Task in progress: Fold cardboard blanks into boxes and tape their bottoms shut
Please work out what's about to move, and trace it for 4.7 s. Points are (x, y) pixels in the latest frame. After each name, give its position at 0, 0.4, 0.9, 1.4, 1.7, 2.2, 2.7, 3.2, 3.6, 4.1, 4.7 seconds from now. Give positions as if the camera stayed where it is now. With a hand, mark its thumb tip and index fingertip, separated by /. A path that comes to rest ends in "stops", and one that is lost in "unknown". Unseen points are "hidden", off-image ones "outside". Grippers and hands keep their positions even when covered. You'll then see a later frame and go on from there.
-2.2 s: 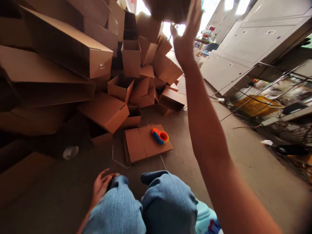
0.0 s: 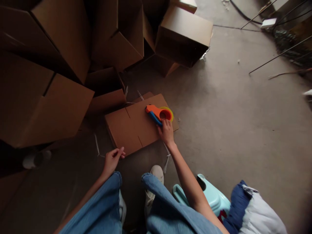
orange and blue tape dispenser: (159, 114) (172, 130) (190, 148) (190, 148) (190, 149) stops
cardboard box blank: (138, 126) (138, 126) (138, 126) (141, 123) (142, 121) (137, 125) (130, 131) (140, 140) (140, 141) (130, 137) (130, 138)
left hand: (125, 148)/(124, 154) (130, 153)/(124, 139) (135, 150)/(128, 137) (130, 150)/(131, 140) (120, 148)/(131, 135) unknown
right hand: (159, 125)/(159, 119) (171, 140)/(173, 135) (185, 153)/(187, 150) (185, 149)/(196, 147) (183, 144)/(191, 141) (166, 145)/(169, 140) (156, 142)/(157, 134) (135, 145)/(149, 115) (129, 168)/(145, 130) (122, 181)/(138, 134) (126, 176)/(138, 132)

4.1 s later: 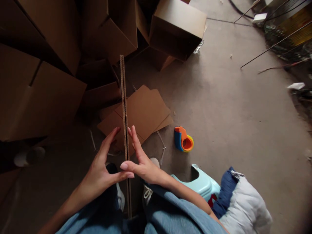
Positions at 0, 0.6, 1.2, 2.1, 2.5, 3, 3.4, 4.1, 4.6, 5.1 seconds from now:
cardboard box blank: (126, 130) (126, 131) (129, 131) (129, 131) (128, 131) (128, 131) (129, 131) (129, 132) (133, 136) (134, 132)
left hand: (131, 168)/(116, 129) (128, 163)/(116, 130) (125, 158)/(117, 129) (122, 156)/(125, 136) (121, 157)/(131, 148) (119, 160)/(131, 149) (118, 161)/(132, 148) (110, 159)/(126, 152) (106, 170)/(110, 152) (97, 154)/(98, 141)
right hand: (118, 170)/(133, 125) (122, 164)/(133, 124) (127, 156)/(133, 123) stops

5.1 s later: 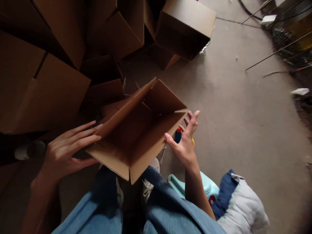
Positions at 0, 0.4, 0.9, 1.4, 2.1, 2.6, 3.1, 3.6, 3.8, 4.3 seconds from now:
cardboard box blank: (138, 130) (137, 132) (137, 137) (135, 137) (127, 133) (126, 130) (125, 130) (124, 125) (126, 124) (131, 125)
left hand: (99, 150)/(102, 138) (103, 166)/(104, 129) (104, 157)/(91, 122) (101, 156)/(82, 171) (81, 120)/(74, 146) (83, 117)/(74, 136) (80, 116)/(78, 138) (84, 115)/(76, 135) (90, 115)/(75, 140) (117, 121)/(108, 134)
right hand: (164, 133)/(197, 108) (159, 136)/(195, 110) (163, 138)/(182, 112) (168, 106)/(176, 109) (174, 126)/(185, 135) (168, 123)/(175, 133) (170, 117)/(176, 130) (168, 114)/(170, 122) (168, 114)/(175, 121) (144, 124)/(154, 130)

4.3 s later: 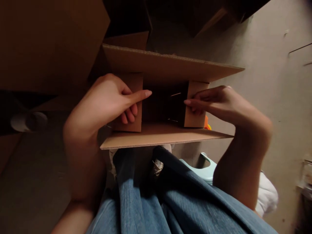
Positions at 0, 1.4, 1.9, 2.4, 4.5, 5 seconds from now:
cardboard box blank: (167, 101) (163, 102) (165, 114) (155, 104) (169, 116) (171, 112)
left hand: (152, 92)/(135, 110) (158, 98)/(134, 116) (205, 142)/(142, 140) unknown
right hand: (183, 103)/(193, 111) (174, 102)/(183, 107) (167, 99)/(173, 104) (169, 99)/(169, 98) (171, 102)/(179, 117) (170, 100)/(170, 110)

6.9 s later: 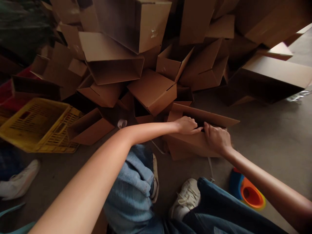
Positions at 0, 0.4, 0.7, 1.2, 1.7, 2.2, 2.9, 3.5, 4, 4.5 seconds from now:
left hand: (203, 129)/(191, 129) (196, 129)/(190, 128) stops
right hand: (205, 124)/(206, 131) (197, 125)/(194, 127) (196, 127)/(195, 130) stops

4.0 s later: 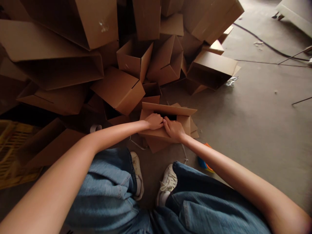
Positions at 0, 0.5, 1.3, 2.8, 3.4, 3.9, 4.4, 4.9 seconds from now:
right hand: (163, 120)/(164, 122) (163, 121)/(164, 123) (163, 121)/(164, 121) (162, 122)/(163, 123) (162, 122)/(163, 123) (162, 123)/(162, 122) (162, 120)/(161, 117) (165, 138)/(162, 110)

